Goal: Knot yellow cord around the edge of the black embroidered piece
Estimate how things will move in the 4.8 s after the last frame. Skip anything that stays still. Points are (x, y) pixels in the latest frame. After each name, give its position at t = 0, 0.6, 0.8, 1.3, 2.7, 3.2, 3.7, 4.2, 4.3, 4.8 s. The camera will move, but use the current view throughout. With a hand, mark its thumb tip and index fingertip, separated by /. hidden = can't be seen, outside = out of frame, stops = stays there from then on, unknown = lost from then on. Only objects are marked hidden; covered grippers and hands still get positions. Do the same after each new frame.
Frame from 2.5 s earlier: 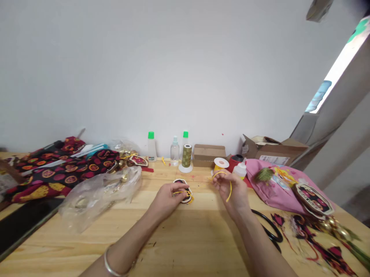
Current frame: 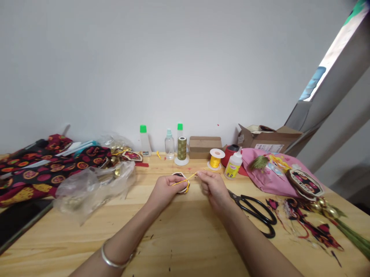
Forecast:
black embroidered piece with white border: (180, 182) (184, 186) (184, 185) (185, 187) stops
yellow cord: (188, 178) (192, 181) (192, 181) (193, 182) (194, 183) (192, 185) (193, 184) (194, 180) (193, 181) (193, 184)
left hand: (189, 183)/(189, 183) (190, 180)/(193, 183) (190, 180)/(192, 184) (191, 186)/(192, 188) (193, 189)/(196, 187) (191, 186)/(195, 184) (191, 185)/(192, 188) stops

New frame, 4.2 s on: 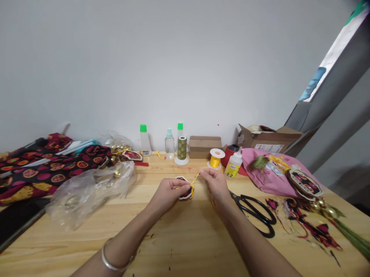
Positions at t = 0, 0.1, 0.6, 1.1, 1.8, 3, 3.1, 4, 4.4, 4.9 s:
yellow cord: (195, 180) (194, 181) (194, 184) (193, 180) (193, 175) (189, 185) (189, 184) (188, 183) (185, 183) (189, 181)
left hand: (191, 186)/(193, 188) (190, 185)/(192, 187) (190, 184)/(192, 188) (192, 185)/(194, 188) (191, 184)/(193, 188) (189, 182)/(190, 188) (189, 181)/(190, 187) (186, 181)/(187, 180) (190, 186)/(188, 182) (190, 185)/(189, 186)
right hand: (200, 171)/(200, 173) (198, 171)/(199, 176) (202, 170)/(201, 178) (201, 171)/(200, 172) (204, 174)/(198, 169) (189, 185)/(184, 183) (189, 184)/(186, 184) (190, 185)/(186, 184) (188, 184)/(185, 186) (201, 171)/(200, 174)

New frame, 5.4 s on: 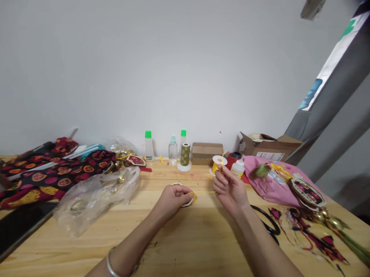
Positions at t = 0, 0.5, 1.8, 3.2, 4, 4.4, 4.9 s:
yellow cord: (208, 192) (191, 192) (192, 192) (194, 191) (194, 190) (195, 191) (211, 189)
right hand: (222, 167)/(218, 168) (192, 194)/(191, 194) (196, 193)/(193, 192) (193, 191)/(193, 197) (196, 188)/(195, 191) (195, 189)/(196, 192) (232, 165)/(230, 161)

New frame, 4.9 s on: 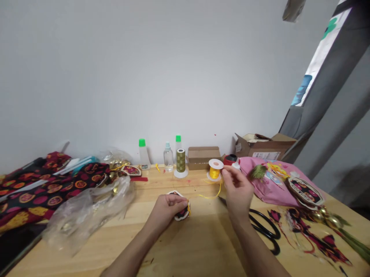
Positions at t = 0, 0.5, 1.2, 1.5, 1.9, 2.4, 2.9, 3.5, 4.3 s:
black embroidered piece with white border: (181, 209) (182, 208) (183, 207) (181, 205) (183, 204) (183, 203) (180, 199) stops
yellow cord: (207, 197) (189, 205) (188, 202) (186, 198) stops
left hand: (189, 203)/(189, 205) (188, 200)/(190, 205) (190, 199)/(190, 203) (188, 198)/(188, 198) (190, 194)/(190, 198) (189, 194)/(187, 198) (187, 195)/(190, 198) (187, 194)/(188, 205) (187, 195)/(183, 209)
right hand: (226, 171)/(225, 166) (189, 198)/(182, 198) (191, 195)/(188, 199) (190, 193)/(186, 196) (193, 192)/(188, 195) (187, 191)/(187, 196) (190, 190)/(190, 198) stops

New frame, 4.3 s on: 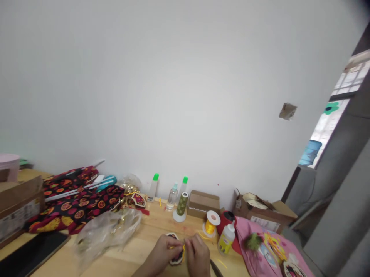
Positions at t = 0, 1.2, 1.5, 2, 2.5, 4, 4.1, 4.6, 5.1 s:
left hand: (185, 248)/(178, 262) (187, 255)/(187, 265) (186, 254)/(191, 257) (187, 253)/(186, 264) (187, 252)/(185, 263) (186, 247)/(183, 262) (183, 246)/(182, 260) stops
right hand: (188, 240)/(187, 249) (190, 243)/(187, 251) (190, 242)/(187, 250) (189, 240)/(187, 251) (188, 243)/(189, 251) (194, 238)/(194, 246) (192, 242)/(190, 243) (181, 249)/(176, 250) (186, 249)/(182, 247)

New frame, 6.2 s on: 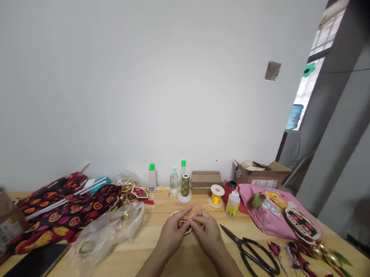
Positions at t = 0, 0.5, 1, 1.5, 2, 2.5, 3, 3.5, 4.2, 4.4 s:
yellow cord: (190, 219) (196, 215) (193, 220) (192, 219) (193, 222) (196, 220) (197, 221) (199, 213) (200, 215) (196, 218)
left hand: (191, 221)/(192, 208) (191, 220)/(190, 213) (191, 220)/(191, 212) (191, 221)/(194, 217) (194, 219)/(192, 233) (195, 223)/(197, 226) (198, 225)/(198, 228) (194, 217)/(197, 219) (194, 219)/(195, 221) (192, 216)/(193, 218)
right hand: (194, 221)/(189, 225) (214, 209)/(213, 212) (194, 226)/(194, 219) (194, 220)/(192, 215) (195, 222)/(194, 217) (201, 216)/(201, 219) (205, 207)/(203, 213) (207, 205)/(203, 212) (206, 206)/(204, 213) (203, 208)/(202, 208)

